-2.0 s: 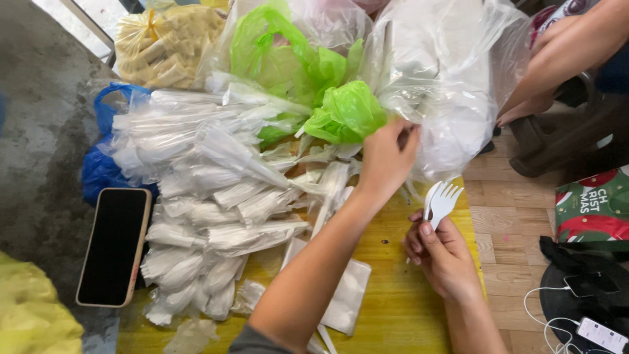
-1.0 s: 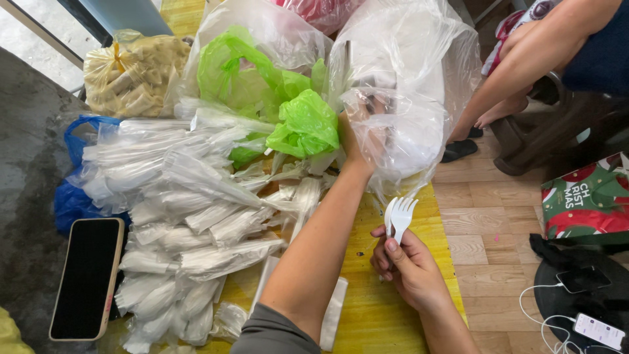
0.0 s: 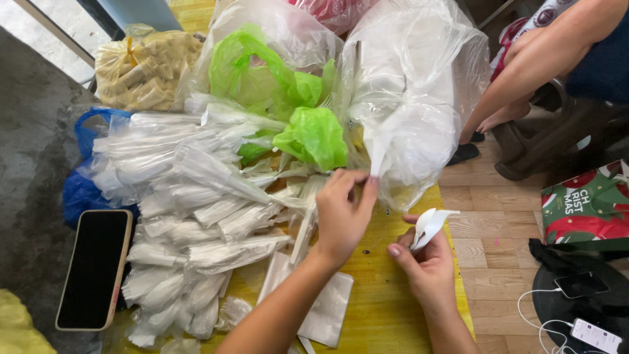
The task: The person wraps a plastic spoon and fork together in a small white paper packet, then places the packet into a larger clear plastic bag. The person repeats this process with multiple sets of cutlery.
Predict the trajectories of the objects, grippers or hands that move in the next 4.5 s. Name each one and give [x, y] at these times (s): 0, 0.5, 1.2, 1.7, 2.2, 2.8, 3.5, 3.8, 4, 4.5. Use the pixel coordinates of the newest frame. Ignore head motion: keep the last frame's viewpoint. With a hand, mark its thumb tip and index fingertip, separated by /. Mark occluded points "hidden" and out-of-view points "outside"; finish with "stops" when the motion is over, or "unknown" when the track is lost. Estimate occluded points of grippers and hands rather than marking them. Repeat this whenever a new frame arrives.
white plastic spoon and fork: [428, 229] [417, 234] [356, 272] [345, 287] [343, 288] [347, 276] [335, 274] stops
white paper napkin: [378, 146] [365, 239] [327, 251] [328, 255] [326, 257] [328, 270] [322, 257] [315, 256] [312, 256] [321, 271]
left hand: [373, 181]/[370, 179] [353, 272]/[332, 229] [320, 296]/[328, 247] [326, 313]/[339, 259] [328, 313]/[336, 259] [326, 284]/[334, 262] [329, 286]/[331, 265] [321, 273]/[325, 258] [317, 270]/[318, 250] [318, 270]/[325, 260]
right hand: [394, 247]/[408, 220] [388, 254]/[386, 250] [377, 283]/[366, 282] [361, 293]/[368, 277] [362, 290]/[373, 277] [355, 303]/[354, 262] [343, 274]/[352, 266] [333, 286]/[341, 261] [338, 287]/[332, 270] [349, 285]/[346, 271]

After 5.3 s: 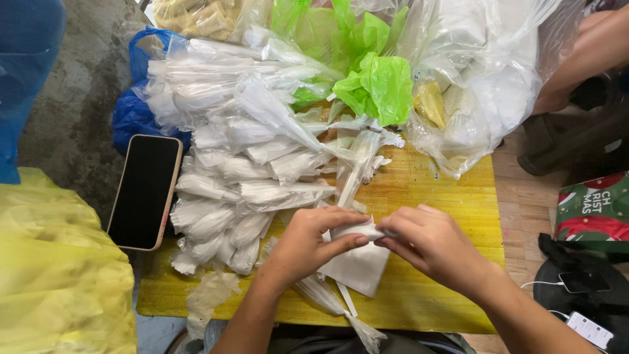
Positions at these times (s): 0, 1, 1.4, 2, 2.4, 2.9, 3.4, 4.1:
white plastic spoon and fork: [374, 233] [423, 208] [412, 219] [381, 275] [392, 230] [376, 215] [402, 199] [384, 208]
white paper napkin: [358, 232] [412, 198] [401, 209] [360, 276] [380, 222] [363, 206] [395, 189] [376, 200]
small clear plastic sleeve: hidden [343, 241] [307, 209] [341, 202] [340, 202] [342, 203] [350, 138] [354, 188]
left hand: [363, 243]/[366, 221] [374, 253]/[368, 246] [286, 183]/[293, 178] [356, 224]/[359, 212] [346, 218]/[348, 208] [375, 247]/[374, 237] [399, 245]/[381, 223] [393, 236]/[378, 196]
right hand: [383, 243]/[380, 225] [429, 225]/[427, 210] [420, 234]/[412, 222] [389, 289]/[381, 266] [398, 246]/[395, 228] [382, 230]/[385, 213] [406, 212]/[401, 204] [397, 219]/[396, 208]

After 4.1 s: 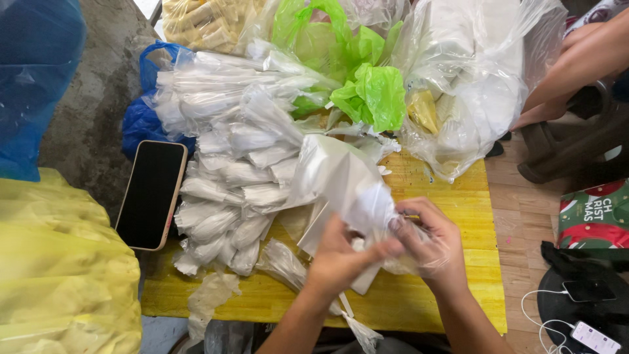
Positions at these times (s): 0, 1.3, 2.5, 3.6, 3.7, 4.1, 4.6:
white plastic spoon and fork: [381, 211] [354, 218] [338, 244] [308, 238] [310, 234] [315, 222] [288, 268]
white paper napkin: [374, 205] [347, 210] [330, 232] [290, 233] [290, 228] [306, 216] [276, 267]
small clear plastic sleeve: [352, 192] [364, 232] [347, 256] [323, 243] [325, 240] [320, 225] [398, 285]
left hand: [390, 238]/[374, 200] [358, 217]/[358, 209] [296, 187]/[320, 217] [230, 177]/[253, 220] [236, 172]/[257, 212] [418, 274]/[402, 228] [391, 277]/[374, 290]
right hand: [394, 223]/[393, 212] [379, 243]/[384, 231] [346, 280]/[349, 289] [368, 270]/[361, 272] [377, 266]/[369, 271] [395, 272]/[386, 260] [450, 301]/[451, 287]

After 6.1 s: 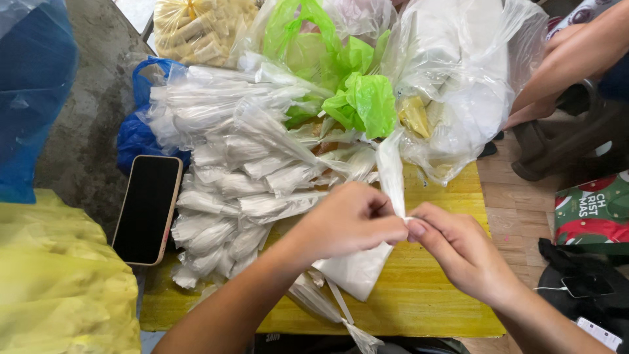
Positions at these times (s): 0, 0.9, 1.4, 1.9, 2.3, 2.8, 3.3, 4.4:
white plastic spoon and fork: [390, 172] [475, 239] [428, 279] [384, 317] [359, 301] [286, 259] [192, 82] hidden
white paper napkin: [389, 160] [485, 239] [433, 284] [384, 327] [351, 311] [279, 259] [177, 81] hidden
small clear plastic sleeve: [392, 182] [467, 239] [387, 254] [385, 307] [364, 293] [293, 259] [197, 82] hidden
left hand: [399, 233]/[383, 241] [389, 261]/[382, 251] [379, 259]/[379, 248] [386, 267]/[379, 258] [382, 253]/[397, 251] [383, 257]/[374, 248] [282, 77]/[271, 68] [363, 153]/[369, 120]
right hand: [413, 227]/[407, 235] [405, 264]/[402, 247] [402, 267]/[422, 253] [398, 275]/[396, 262] [399, 261]/[407, 250] [425, 244]/[430, 233] [422, 248]/[426, 237] [405, 259]/[408, 244]

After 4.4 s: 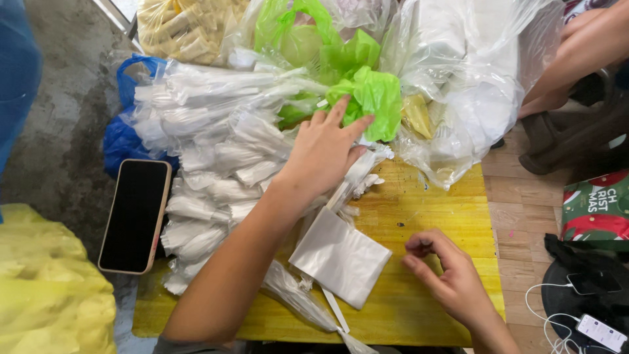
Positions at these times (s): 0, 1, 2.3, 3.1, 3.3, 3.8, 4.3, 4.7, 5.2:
crumpled green plastic bag: [369, 101] [304, 182] [371, 263] [341, 203] [281, 157] [278, 182] [314, 190] [344, 204] [301, 215]
crumpled white paper scraps: [376, 153] [376, 153] [357, 150] [409, 178] [380, 204] [384, 197] [365, 185] hidden hidden
left hand: [362, 153]/[368, 118] [330, 212]/[307, 171] [336, 264]/[337, 243] [312, 217]/[324, 188] [276, 191]/[258, 160] [259, 201]/[270, 180] [299, 207]/[316, 151] [348, 215]/[348, 190] [323, 239]/[330, 230]
right hand: [405, 262]/[408, 247] [349, 243]/[339, 223] [358, 164]/[368, 142] [400, 184]/[403, 180] [379, 212]/[387, 197] [378, 200]/[380, 197] [364, 204]/[358, 202] [334, 221]/[331, 183] [378, 211]/[361, 186]

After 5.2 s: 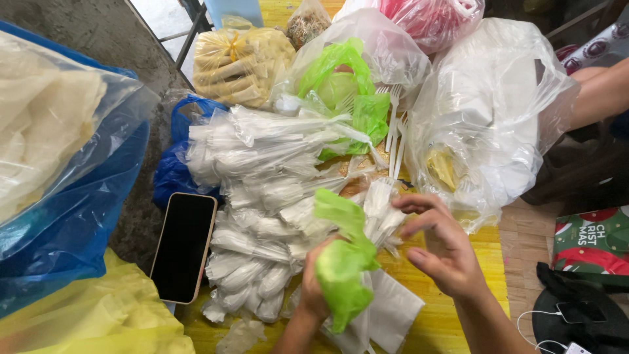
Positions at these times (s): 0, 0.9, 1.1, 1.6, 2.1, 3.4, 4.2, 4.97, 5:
crumpled green plastic bag: [344, 261] [373, 256] [382, 251] hidden hidden hidden hidden [312, 206] [312, 206]
flat stack of clear plastic sleeves: [386, 310] [386, 310] [386, 310] [386, 310] [386, 310] [397, 256] [396, 274] stops
knotted clear cutlery packet: [329, 330] [329, 330] [329, 330] [329, 330] [329, 330] [329, 330] [348, 256] [334, 252] [334, 252]
large empty translucent plastic bag: hidden hidden hidden hidden hidden outside outside [355, 320] outside
left hand: [350, 273]/[356, 264] [394, 280]/[383, 242] [383, 267]/[385, 215] [362, 117]/[351, 102] [327, 64]/[324, 65] outside outside outside outside
right hand: [410, 259]/[392, 231] [376, 256]/[366, 227] [378, 263]/[365, 235] [424, 263]/[404, 252] [427, 278]/[411, 269] [395, 272]/[380, 257] [375, 287]/[367, 271] [374, 276]/[358, 250] [377, 272]/[361, 247]

